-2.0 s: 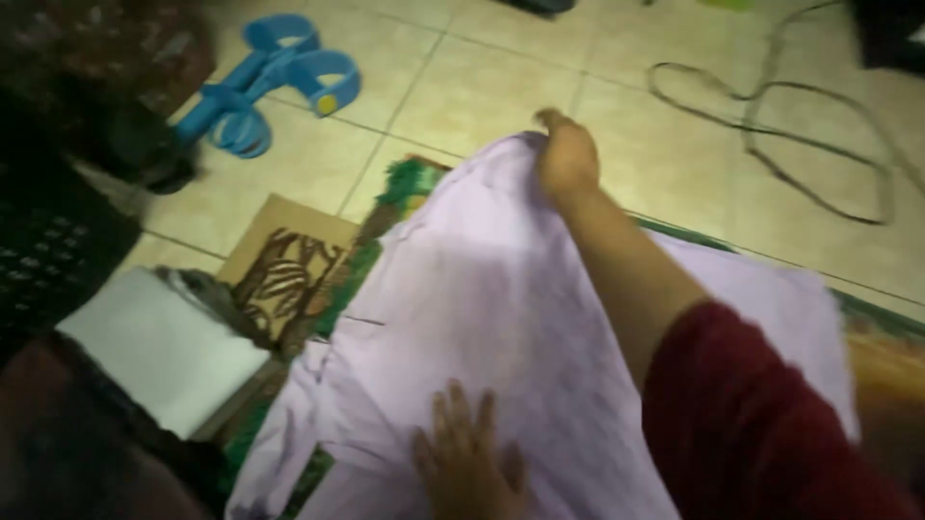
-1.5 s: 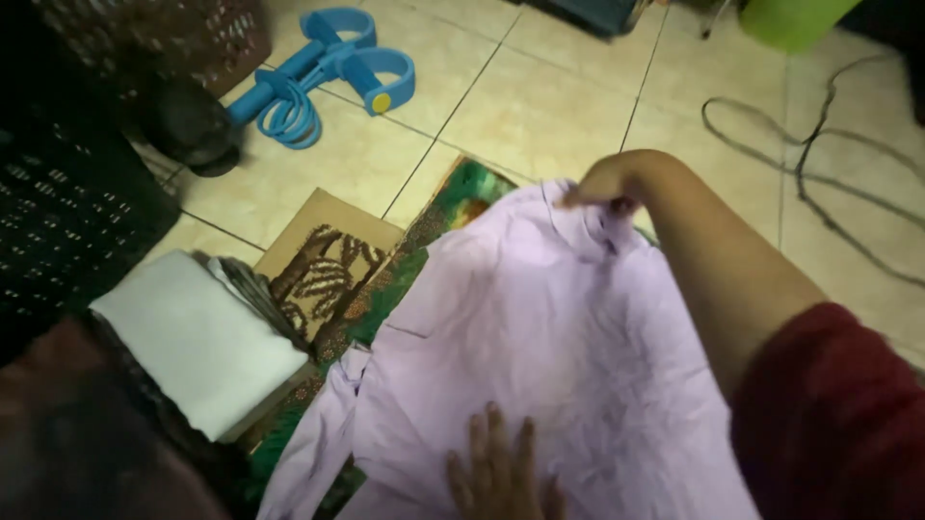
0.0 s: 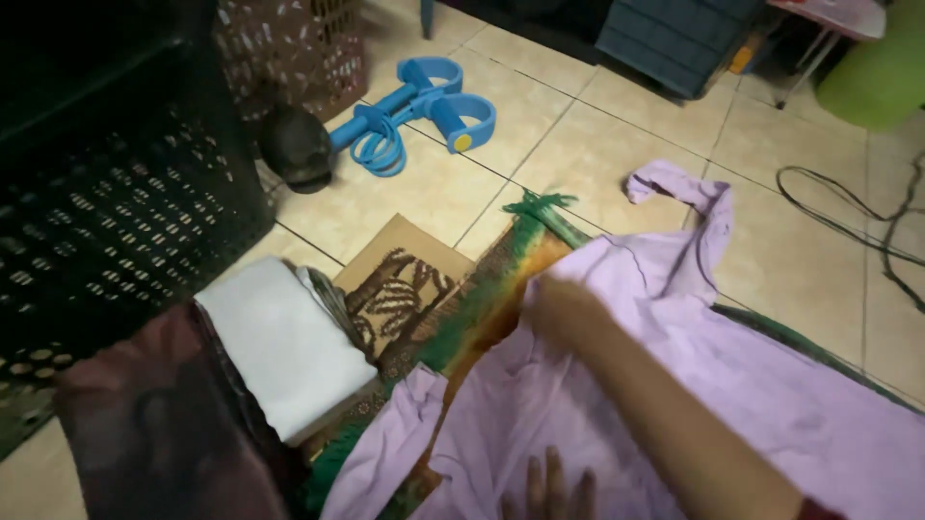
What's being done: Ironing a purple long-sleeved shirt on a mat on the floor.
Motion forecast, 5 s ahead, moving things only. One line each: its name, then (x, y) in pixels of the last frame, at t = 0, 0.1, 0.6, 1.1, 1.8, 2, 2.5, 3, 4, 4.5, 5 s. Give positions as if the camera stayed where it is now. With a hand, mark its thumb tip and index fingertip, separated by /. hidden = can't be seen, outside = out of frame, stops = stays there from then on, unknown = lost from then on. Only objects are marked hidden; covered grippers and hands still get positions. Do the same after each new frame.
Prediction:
purple long-sleeved shirt: (708, 397) (709, 403) (648, 422) (654, 396) (670, 395) (672, 397) (656, 355) (637, 315) (669, 373) (703, 370) (658, 360)
left hand: (587, 492)/(579, 468) (604, 502)/(579, 455) (632, 495)/(596, 420) (477, 470)/(431, 445) (496, 461)/(506, 400) (635, 452)/(662, 399) (573, 236)/(555, 223) (548, 126)/(534, 112) (524, 401)/(533, 360) (475, 425)/(469, 398) (433, 444)/(404, 383)
right hand: (532, 316)/(537, 284) (505, 372)/(495, 327) outside outside outside outside (865, 368)/(890, 341) (898, 266)/(903, 274) outside outside outside

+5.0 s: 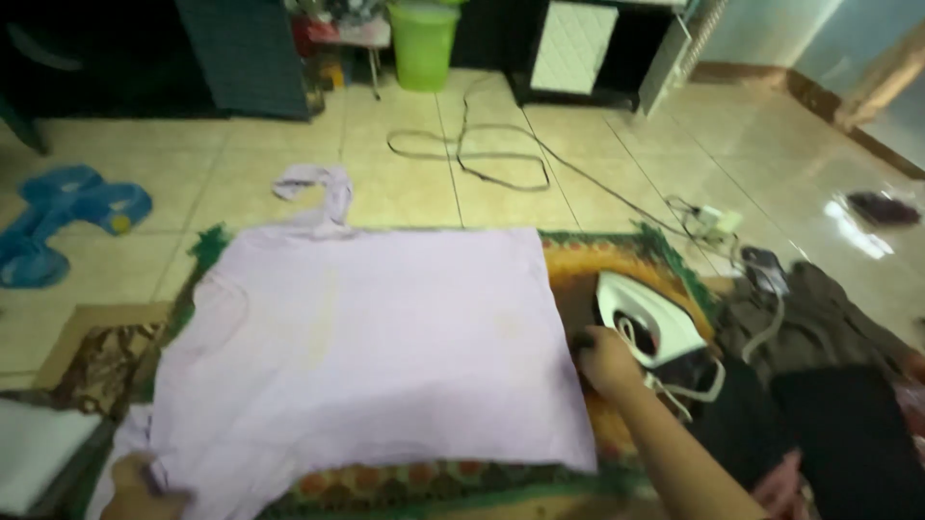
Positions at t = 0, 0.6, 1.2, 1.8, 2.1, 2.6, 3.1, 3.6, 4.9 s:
purple long-sleeved shirt: (369, 347) (362, 362) (356, 371) (367, 391) (365, 394) (335, 384) (335, 384) (364, 374) (357, 367)
white and black clothes iron: (646, 325) (661, 329) (475, 420) (456, 481) (560, 469) (375, 454) (453, 359) stops
left hand: (185, 494)/(140, 455) (170, 470)/(153, 507) (163, 490)/(150, 486) (196, 500)/(173, 494) (184, 500)/(167, 495) (220, 468)/(196, 460) (306, 506)/(311, 492) (285, 501)/(301, 499) (286, 505)/(305, 499)
right hand: (584, 356)/(583, 336) (662, 318)/(676, 316) (452, 420)/(475, 406) (444, 481)/(458, 466) (564, 476)/(559, 458) (363, 445)/(375, 427) (492, 442)/(476, 410) (589, 474)/(582, 467) (607, 453)/(605, 434)

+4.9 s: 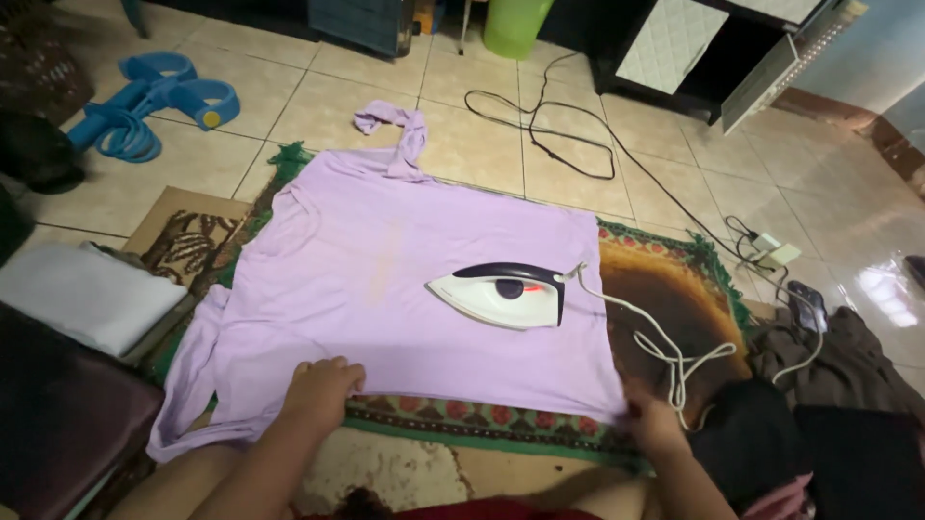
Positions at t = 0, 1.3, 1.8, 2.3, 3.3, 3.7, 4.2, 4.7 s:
purple long-sleeved shirt: (412, 289) (412, 279) (419, 291) (416, 275) (441, 286) (410, 290) stops
white and black clothes iron: (500, 296) (497, 308) (455, 377) (507, 385) (447, 344) (506, 372) (419, 341) (437, 363)
left hand: (340, 393)/(356, 391) (349, 394)/(353, 378) (339, 390)/(338, 380) (327, 388)/(327, 382) (368, 417)/(354, 375) (347, 367)/(343, 355) (343, 414)/(325, 372) (326, 381)/(313, 345)
right hand: (626, 413)/(627, 397) (503, 303)/(512, 296) (465, 379)/(481, 367) (493, 378)/(522, 367) (424, 312)/(457, 317) (500, 363)/(518, 356) (408, 331)/(431, 323) (443, 352)/(450, 347)

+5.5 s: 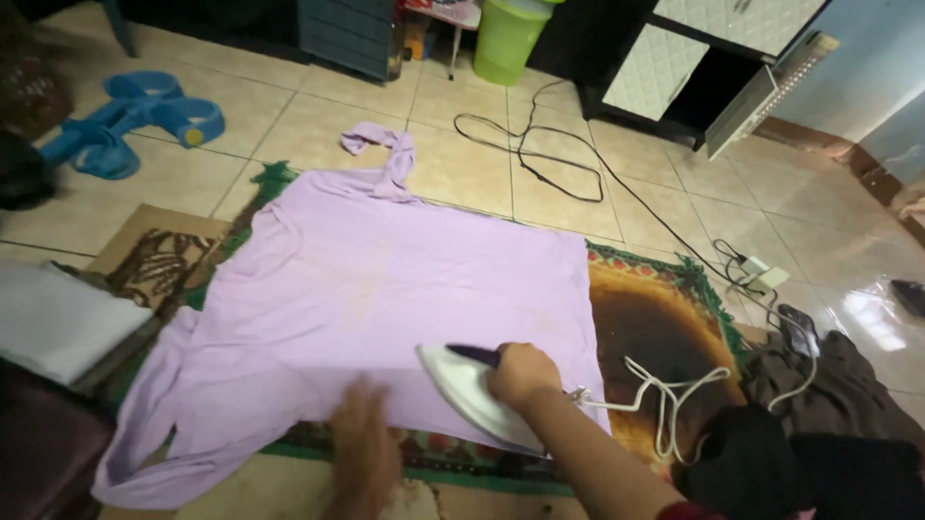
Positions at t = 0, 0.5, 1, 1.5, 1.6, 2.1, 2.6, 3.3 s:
white and black clothes iron: (484, 393) (567, 434) (519, 338) (541, 319) (533, 350) (560, 319) (553, 360) (562, 311)
left hand: (384, 421)/(383, 389) (406, 437)/(390, 402) (416, 432)/(402, 404) (414, 430)/(401, 397) (414, 433)/(399, 401) (417, 435)/(402, 400) (415, 432)/(402, 401) (442, 451)/(426, 427)
right hand: (486, 380)/(499, 372) (578, 437)/(585, 426) (530, 320)/(541, 315) (545, 301)/(559, 304) (541, 340)/(557, 338) (565, 301)/(580, 297) (564, 351)/(590, 355) (567, 296)/(580, 298)

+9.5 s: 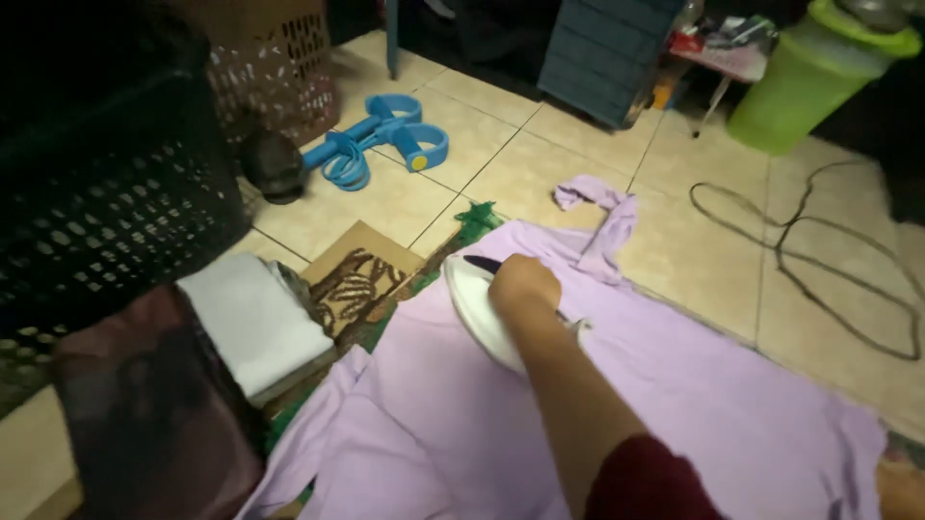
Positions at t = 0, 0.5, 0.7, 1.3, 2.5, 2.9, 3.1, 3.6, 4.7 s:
white and black clothes iron: (494, 311) (668, 438) (745, 498) outside outside outside outside outside outside
right hand: (505, 281)/(509, 276) (688, 414)/(692, 417) (771, 485)/(776, 485) outside outside/(717, 515) outside outside outside outside

